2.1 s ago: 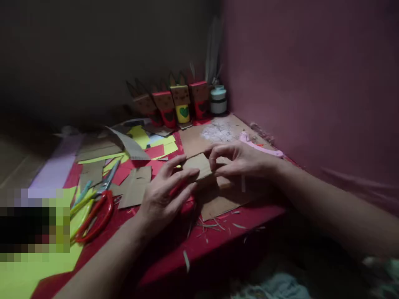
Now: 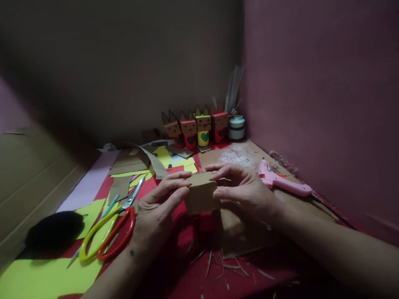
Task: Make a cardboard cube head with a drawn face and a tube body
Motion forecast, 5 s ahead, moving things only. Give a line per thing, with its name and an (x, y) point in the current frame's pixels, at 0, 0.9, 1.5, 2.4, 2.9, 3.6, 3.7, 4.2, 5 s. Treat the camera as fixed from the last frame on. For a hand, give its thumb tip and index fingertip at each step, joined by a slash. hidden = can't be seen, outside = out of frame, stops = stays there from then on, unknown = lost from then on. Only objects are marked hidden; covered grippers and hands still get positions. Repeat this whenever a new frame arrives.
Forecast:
small cardboard cube: (202, 193) (202, 196) (205, 196) (208, 192) (207, 191) (208, 191) (207, 192) (207, 191) (206, 185)
left hand: (187, 187)/(190, 187) (191, 195)/(189, 187) (176, 187)/(189, 178) (207, 215)/(196, 177) (205, 211)/(196, 178) (203, 212)/(198, 178) (202, 212)/(198, 179) (202, 211)/(197, 178) (197, 204)/(195, 176)
right hand: (211, 197)/(215, 183) (216, 200)/(219, 183) (217, 193)/(221, 178) (221, 188)/(224, 173) (220, 185)/(222, 173) (219, 186)/(224, 174) (218, 185)/(224, 174) (218, 185)/(219, 170) (218, 189)/(218, 151)

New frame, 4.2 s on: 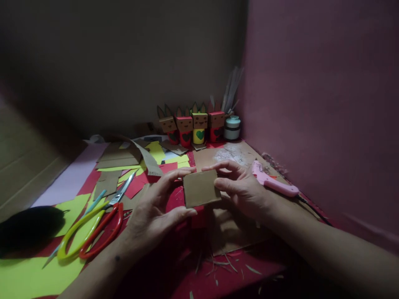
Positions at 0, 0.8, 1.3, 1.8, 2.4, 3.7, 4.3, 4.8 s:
left hand: (195, 208)/(192, 175) (190, 202)/(191, 174) (188, 199)/(190, 175) (189, 199)/(188, 174) (192, 202)/(188, 173) (185, 192)/(190, 183) (181, 194)/(189, 188) (176, 190)/(186, 186)
right hand: (213, 183)/(214, 169) (213, 187)/(214, 150) (212, 191)/(214, 151) (215, 173)/(210, 165) (214, 175)/(211, 164) (210, 197)/(209, 166) (210, 191)/(206, 167) (212, 187)/(206, 171)

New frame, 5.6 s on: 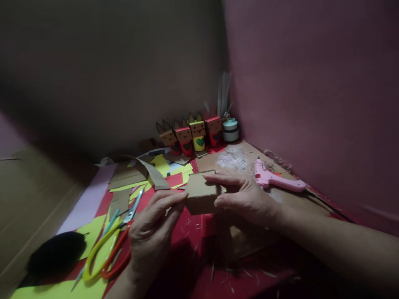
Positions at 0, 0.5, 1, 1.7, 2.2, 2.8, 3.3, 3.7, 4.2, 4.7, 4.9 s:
small cardboard cube: (203, 193) (203, 191) (203, 190) (202, 191) (203, 193) (203, 194) (203, 193) (204, 190) (203, 194) (214, 186) (215, 183)
left hand: (179, 203)/(188, 197) (181, 204)/(191, 199) (171, 187)/(176, 199) (190, 198)/(188, 204) (192, 199)/(187, 212) (192, 202)/(189, 210) (193, 201)/(187, 213) (189, 200)/(190, 197) (183, 200)/(186, 203) (180, 188)/(174, 210) (179, 184)/(170, 209)
right hand: (211, 205)/(203, 179) (211, 207)/(205, 180) (212, 204)/(206, 183) (212, 212)/(200, 192) (211, 214)/(197, 196) (212, 215)/(197, 199) (211, 214)/(199, 194) (210, 205)/(202, 186) (211, 204)/(204, 182) (224, 168)/(212, 169) (224, 166)/(215, 172)

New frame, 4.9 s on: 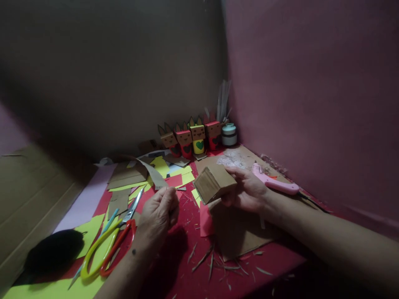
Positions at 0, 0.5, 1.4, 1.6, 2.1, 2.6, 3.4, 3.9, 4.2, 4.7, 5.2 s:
small cardboard cube: (214, 184) (221, 177) (220, 185) (220, 186) (213, 187) (206, 189) (200, 194) (201, 198) (201, 197) (202, 197) (200, 195)
left hand: (180, 184)/(170, 208) (194, 199)/(185, 199) (189, 192)/(185, 193) (192, 195)/(189, 194) (186, 186)/(181, 195) (201, 214)/(186, 172) (197, 210)/(190, 175) (199, 215)/(192, 177) (200, 215)/(190, 176) (202, 214)/(193, 178) (202, 209)/(189, 177)
right hand: (223, 168)/(215, 174) (224, 166)/(214, 171) (226, 166)/(215, 173) (227, 165)/(212, 169) (223, 174)/(213, 165) (216, 192)/(213, 161) (216, 210)/(204, 176) (216, 218)/(202, 181) (215, 209)/(201, 182) (214, 209)/(202, 184) (211, 203)/(204, 176)

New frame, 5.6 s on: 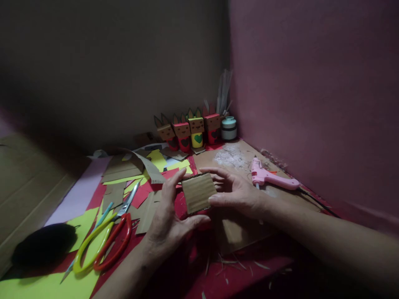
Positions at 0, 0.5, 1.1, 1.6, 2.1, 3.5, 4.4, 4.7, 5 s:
right hand: (208, 208)/(199, 171) (209, 213)/(198, 172) (208, 220)/(197, 171) (205, 205)/(200, 167) (208, 222)/(199, 167) (207, 213)/(203, 176) (208, 209)/(202, 169) (209, 200)/(203, 169) (210, 188)/(202, 169)

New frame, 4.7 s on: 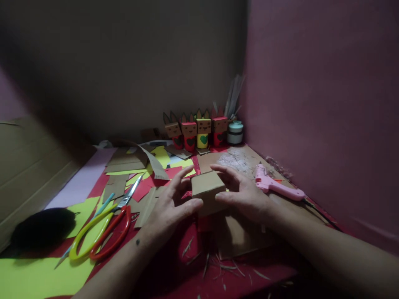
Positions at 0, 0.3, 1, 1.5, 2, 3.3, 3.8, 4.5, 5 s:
small cardboard cube: (208, 193) (209, 192) (206, 190) (181, 175) (171, 167) (160, 155) (198, 166) (213, 163) (214, 165)
scissors with red and yellow handles: (109, 222) (109, 222) (109, 222) (109, 222) (109, 222) (109, 222) (119, 218) (145, 203) (185, 177)
left hand: (203, 197)/(196, 168) (202, 196)/(202, 175) (198, 188)/(200, 175) (167, 176)/(174, 166) (155, 168)/(164, 161) unknown
right hand: (213, 200)/(208, 169) (215, 189)/(208, 170) (216, 181)/(206, 169) (213, 189)/(207, 188) (209, 235)/(196, 203) (167, 156)/(170, 149) (209, 173)/(200, 151) (222, 183)/(213, 154) (217, 190)/(217, 151)

